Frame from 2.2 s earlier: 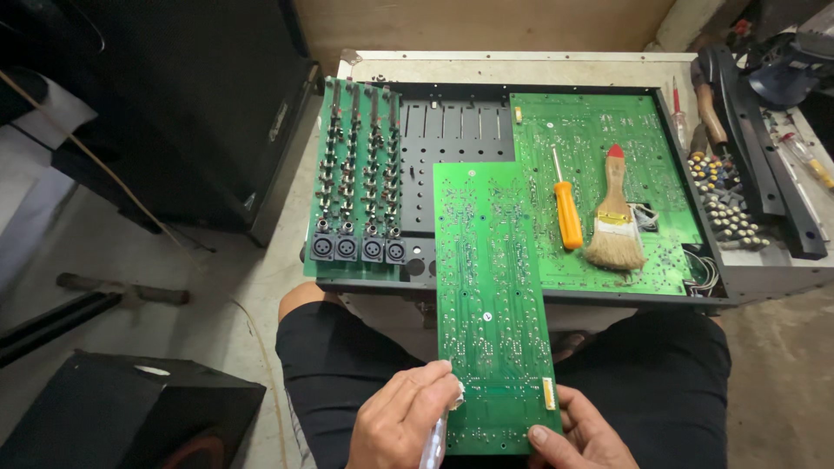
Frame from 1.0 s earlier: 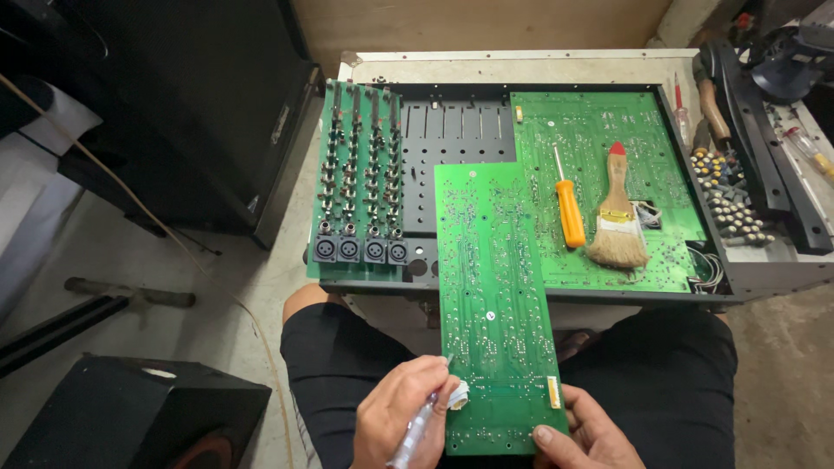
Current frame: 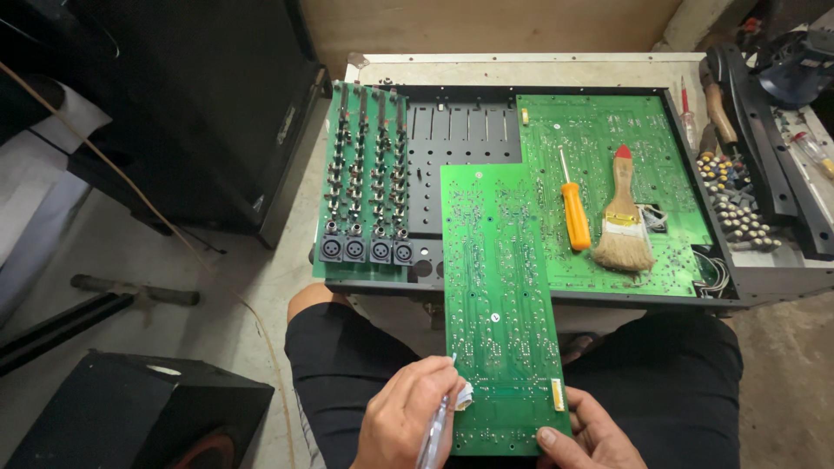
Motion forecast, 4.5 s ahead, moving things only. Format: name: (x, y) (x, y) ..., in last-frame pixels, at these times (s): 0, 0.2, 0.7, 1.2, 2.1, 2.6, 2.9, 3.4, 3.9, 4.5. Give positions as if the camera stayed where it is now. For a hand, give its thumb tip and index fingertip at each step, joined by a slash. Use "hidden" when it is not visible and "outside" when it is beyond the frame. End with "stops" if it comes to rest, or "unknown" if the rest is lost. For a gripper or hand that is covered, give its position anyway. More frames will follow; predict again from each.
clear tester screwdriver with red cap: (438, 421) (439, 423) (439, 418) (440, 414) (415, 410) (425, 416) (427, 414) (416, 411) (407, 400) (406, 414)

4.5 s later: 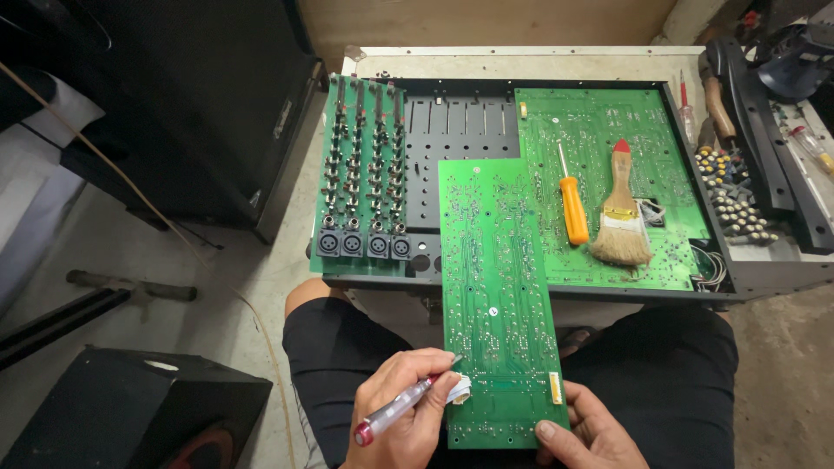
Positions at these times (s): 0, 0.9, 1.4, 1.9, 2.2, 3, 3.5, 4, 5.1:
clear tester screwdriver with red cap: (405, 400) (415, 407) (419, 410) (415, 403) (404, 408) (411, 407) (428, 418) (406, 395) (431, 392)
left hand: (453, 375)/(443, 361) (466, 382)/(450, 370) (470, 385)/(456, 374) (464, 379)/(453, 369) (447, 382)/(441, 370) (452, 376)/(443, 365) (466, 385)/(455, 375) (453, 368)/(440, 356) (468, 375)/(460, 363)
right hand: (542, 425)/(542, 390) (556, 420)/(555, 380) outside/(589, 443) outside/(588, 447) (620, 411)/(620, 364) (542, 382)/(528, 342) stops

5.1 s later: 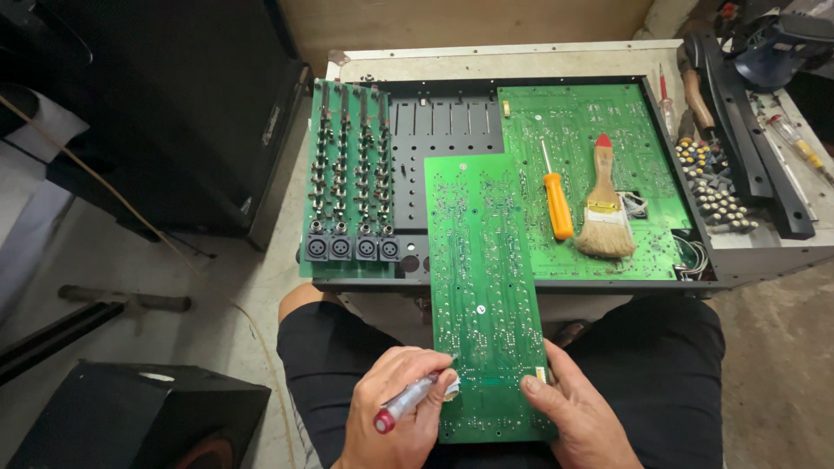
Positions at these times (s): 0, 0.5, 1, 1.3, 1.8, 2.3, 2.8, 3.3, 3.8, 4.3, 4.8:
clear tester screwdriver with red cap: (416, 392) (420, 411) (460, 426) (461, 420) (463, 419) (458, 420) (408, 403) (400, 402) (398, 393) (394, 394) (395, 402)
left hand: (452, 373)/(444, 361) (456, 381)/(445, 368) (473, 392)/(463, 373) (471, 387)/(461, 370) (472, 388)/(463, 367) (462, 392)/(468, 359) (448, 367)/(438, 353) (435, 372)/(427, 358) (438, 373)/(424, 363) (433, 371)/(422, 361) (429, 376)/(422, 365)
right hand: (529, 379)/(517, 336) (532, 378)/(518, 333) (534, 381)/(520, 337) (533, 378)/(519, 336) (535, 377)/(520, 335) (535, 378)/(521, 335) (540, 380)/(526, 345) (530, 383)/(513, 357) (531, 381)/(514, 358) stops

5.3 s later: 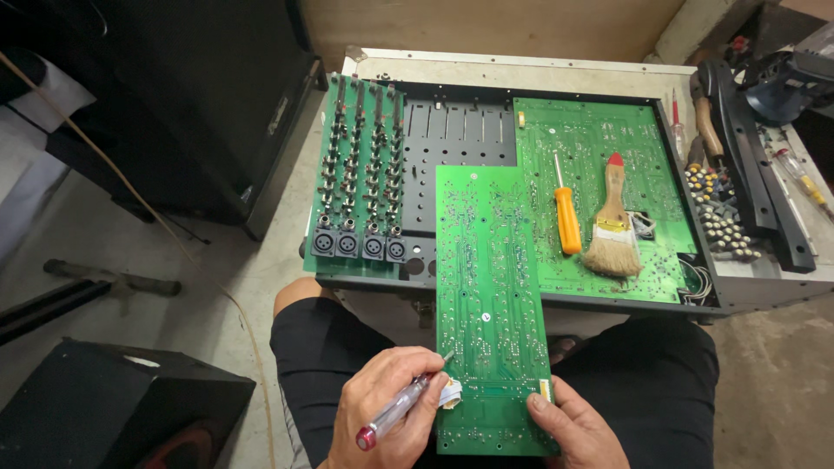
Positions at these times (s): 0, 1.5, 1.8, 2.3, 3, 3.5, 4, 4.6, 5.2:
clear tester screwdriver with red cap: (404, 399) (433, 413) (435, 410) (436, 414) (420, 413) (422, 415) (423, 412) (423, 408) (419, 403)

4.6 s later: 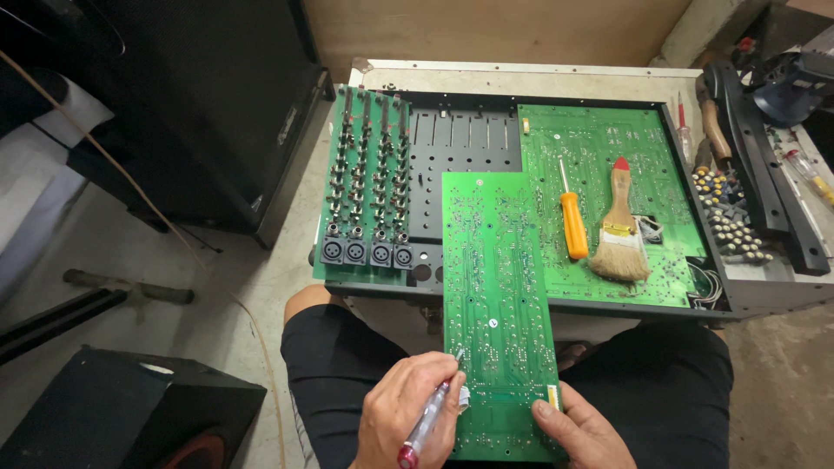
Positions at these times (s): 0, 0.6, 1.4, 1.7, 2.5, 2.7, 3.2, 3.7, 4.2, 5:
clear tester screwdriver with red cap: (433, 408) (428, 403) (411, 395) (411, 389) (449, 418) (437, 409) (415, 398) (411, 391) (411, 387) (419, 404)

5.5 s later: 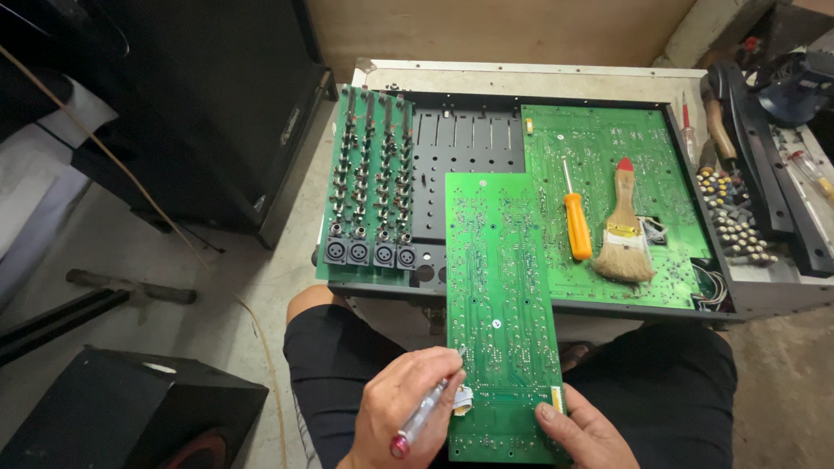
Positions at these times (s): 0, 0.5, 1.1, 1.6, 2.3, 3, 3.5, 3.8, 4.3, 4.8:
clear tester screwdriver with red cap: (427, 405) (422, 404) (433, 406) (409, 382) (401, 391) (430, 412) (436, 406) (441, 413) (447, 406) (451, 402)
left hand: (458, 375)/(453, 361) (456, 375)/(449, 360) (458, 374)/(452, 359) (451, 356)/(443, 338) (439, 363)/(431, 352) (455, 380)/(446, 364) (457, 373)/(448, 360) (461, 377)/(450, 363) (462, 372)/(455, 356) (463, 367)/(459, 349)

